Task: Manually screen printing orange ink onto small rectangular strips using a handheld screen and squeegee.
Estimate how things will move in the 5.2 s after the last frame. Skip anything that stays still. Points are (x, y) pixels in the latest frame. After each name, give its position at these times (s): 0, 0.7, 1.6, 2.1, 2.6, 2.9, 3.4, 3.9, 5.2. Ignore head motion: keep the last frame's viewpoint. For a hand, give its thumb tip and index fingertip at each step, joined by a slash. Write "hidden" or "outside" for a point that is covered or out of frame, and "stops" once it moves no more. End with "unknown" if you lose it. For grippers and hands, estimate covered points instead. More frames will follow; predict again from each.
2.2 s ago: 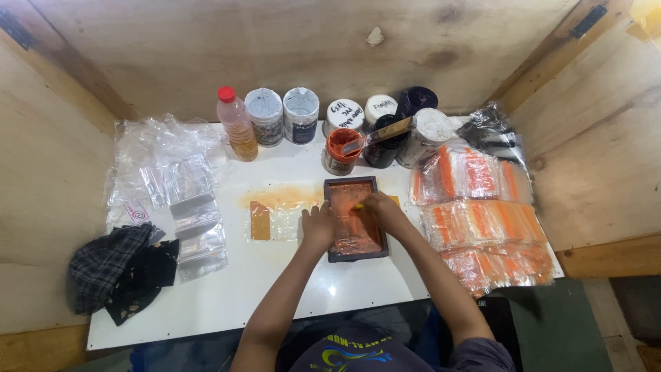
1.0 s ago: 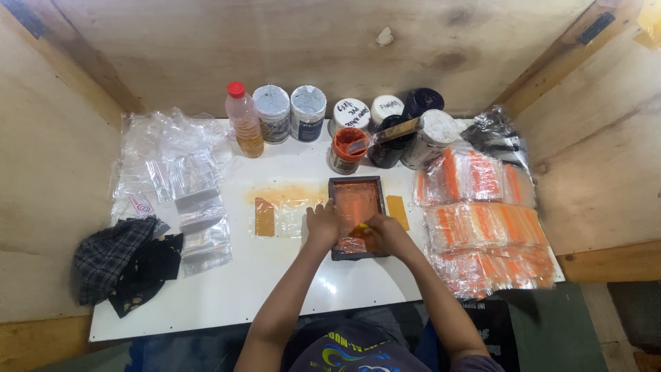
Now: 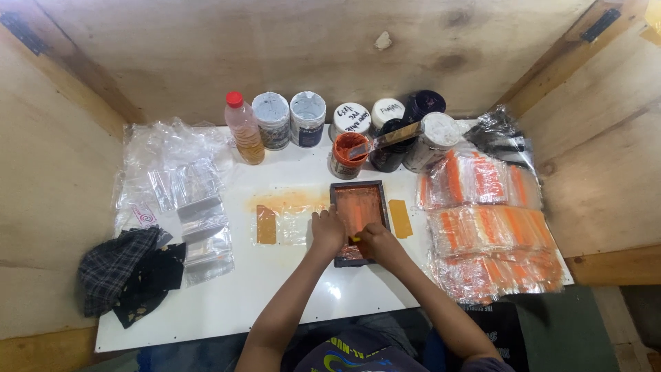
small yellow squeegee: (357, 239) (361, 193) (363, 219) (367, 206) (360, 243) (364, 218) (363, 206) (359, 241) (365, 245)
left hand: (337, 237)/(338, 219) (336, 253)/(337, 214) (332, 248)/(335, 215) (334, 237)/(336, 215) (345, 229)/(338, 217) (339, 233)/(336, 219) (337, 236)/(337, 217) (332, 244)/(335, 218) (336, 235)/(336, 216)
right hand: (360, 242)/(357, 238) (363, 196)/(361, 191) (365, 226)/(361, 221) (375, 210)/(372, 206) (366, 248)/(363, 241) (371, 221)/(368, 217) (370, 209)/(367, 205) (369, 247)/(363, 239) (373, 250)/(367, 245)

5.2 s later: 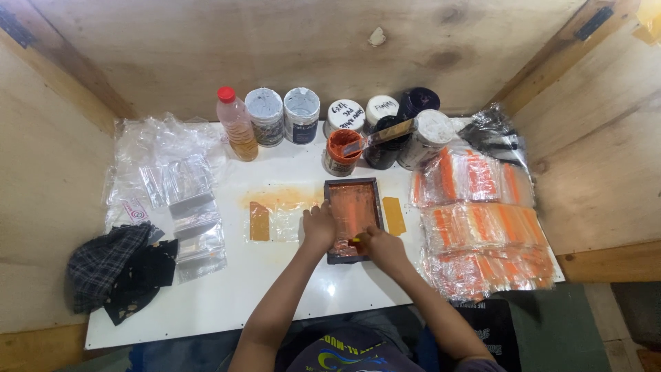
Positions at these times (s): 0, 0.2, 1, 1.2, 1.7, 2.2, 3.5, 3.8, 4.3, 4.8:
small yellow squeegee: (357, 240) (359, 206) (356, 218) (356, 234) (348, 189) (349, 209) (343, 216) (348, 239) (352, 186) (346, 203)
right hand: (365, 245)/(359, 240) (369, 212)/(363, 207) (366, 228)/(359, 221) (363, 245)/(358, 234) (353, 192)/(349, 189) (358, 215)/(350, 209) (346, 226)/(342, 219) (353, 244)/(350, 235) (356, 191)/(349, 185) (353, 211)/(345, 201)

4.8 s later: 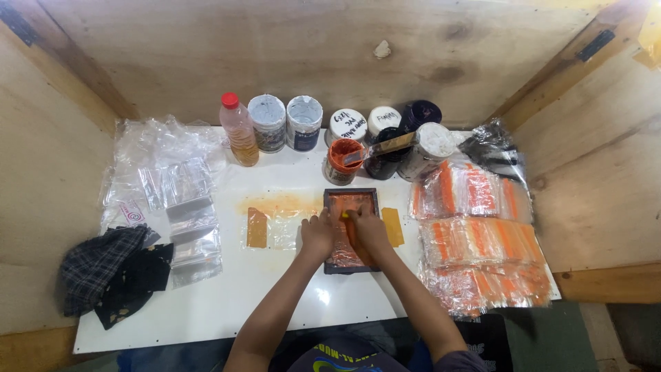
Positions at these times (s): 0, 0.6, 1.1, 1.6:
small yellow squeegee: (347, 215) (352, 224) (341, 204) (343, 244)
left hand: (326, 241)/(328, 222) (327, 249)/(330, 225) (327, 246)/(330, 221) (328, 259)/(328, 225)
right hand: (354, 223)/(346, 213) (358, 230)/(355, 225) (343, 205)/(338, 201) (353, 256)/(345, 240)

